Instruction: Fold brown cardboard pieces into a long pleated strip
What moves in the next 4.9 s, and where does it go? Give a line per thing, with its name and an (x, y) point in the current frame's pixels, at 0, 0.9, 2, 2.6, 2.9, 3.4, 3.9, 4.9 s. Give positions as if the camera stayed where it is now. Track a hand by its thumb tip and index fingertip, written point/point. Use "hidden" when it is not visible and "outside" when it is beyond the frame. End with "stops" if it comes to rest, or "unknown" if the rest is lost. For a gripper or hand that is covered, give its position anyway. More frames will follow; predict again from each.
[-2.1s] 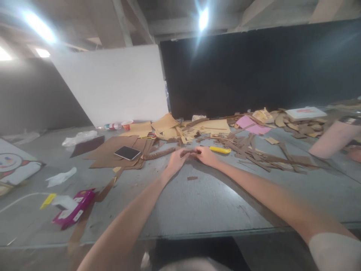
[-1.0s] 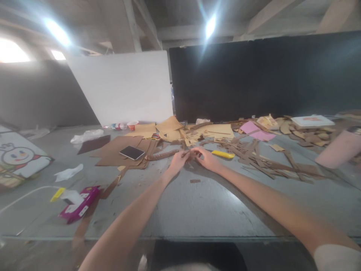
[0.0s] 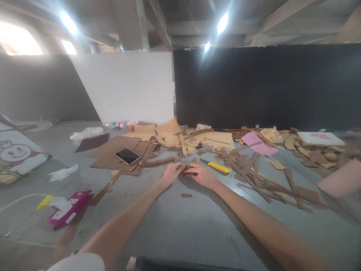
small brown cardboard strip: (186, 169) (189, 164) stops
left hand: (187, 165)/(185, 171) (192, 162)/(190, 168) (191, 160)/(192, 168) (194, 166)/(195, 167) (194, 165)/(194, 166) (194, 165)/(193, 166) (194, 165)/(194, 166) (194, 164)/(193, 169)
right hand: (186, 174)/(182, 174) (191, 169)/(187, 169) (192, 167)/(192, 168) (193, 165)/(194, 164) (193, 164)/(193, 164) (193, 163)/(196, 167) stops

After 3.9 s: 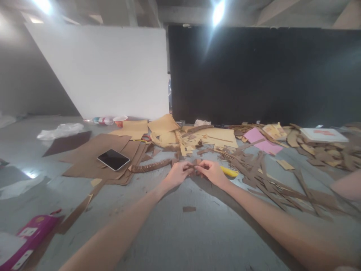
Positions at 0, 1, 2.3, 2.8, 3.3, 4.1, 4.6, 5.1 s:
left hand: (195, 170)/(195, 170) (196, 168)/(193, 174) (189, 180)/(195, 173) stops
right hand: (195, 167)/(198, 172) (196, 166)/(199, 174) (194, 168)/(197, 173) (197, 168)/(193, 168) stops

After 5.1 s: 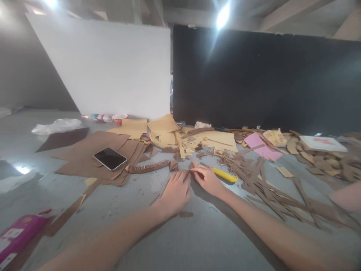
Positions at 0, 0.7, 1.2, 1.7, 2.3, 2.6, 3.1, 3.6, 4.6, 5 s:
right hand: (195, 173)/(189, 172) (195, 174)/(189, 174) (197, 175)/(188, 174) (196, 177)/(187, 176) (195, 179)/(190, 179) (196, 178)/(192, 180) (194, 177)/(190, 173) (191, 178)/(188, 174) (192, 176)/(191, 178) (192, 174)/(194, 178)

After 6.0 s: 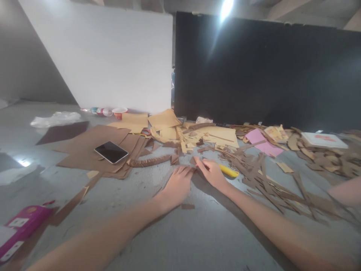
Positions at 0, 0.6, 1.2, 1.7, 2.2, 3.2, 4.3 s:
left hand: (187, 180)/(195, 172) (188, 181)/(195, 172) (188, 181)/(196, 172) (188, 181)/(197, 172) (187, 181)/(196, 173) (186, 180)/(195, 173) (186, 173)/(187, 172)
right hand: (197, 163)/(197, 171) (197, 166)/(206, 179) (197, 167)/(206, 179) (196, 168)/(206, 180) (199, 166)/(206, 179) (196, 167)/(205, 180) (194, 168)/(196, 176)

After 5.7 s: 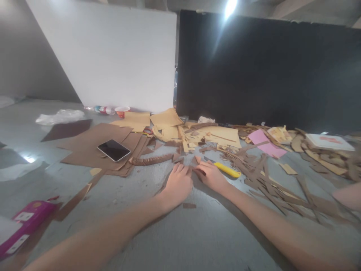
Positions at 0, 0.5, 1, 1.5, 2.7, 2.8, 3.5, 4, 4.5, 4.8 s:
right hand: (195, 170)/(194, 173) (194, 167)/(198, 172) (193, 167)/(199, 172) (194, 166)/(198, 171) (195, 172)/(202, 184) (196, 171)/(202, 183) (199, 163)/(199, 170) (196, 168)/(197, 170) (195, 169)/(195, 173) (201, 173)/(197, 176)

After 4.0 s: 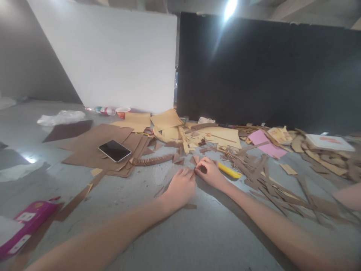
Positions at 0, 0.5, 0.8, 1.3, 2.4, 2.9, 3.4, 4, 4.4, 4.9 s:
left hand: (192, 184)/(194, 179) (192, 183)/(193, 179) (191, 181)/(194, 179) (188, 177)/(193, 178) (193, 167)/(191, 177) (193, 169)/(189, 179) (193, 169)/(188, 179) (194, 170)/(192, 180) (196, 171)/(194, 178) (193, 168)/(192, 177)
right hand: (196, 169)/(197, 171) (196, 170)/(196, 173) (201, 174)/(198, 177) (197, 171)/(197, 174) (195, 173)/(197, 173) (197, 174)/(197, 177) (195, 176)/(195, 179) (196, 170)/(198, 174) stops

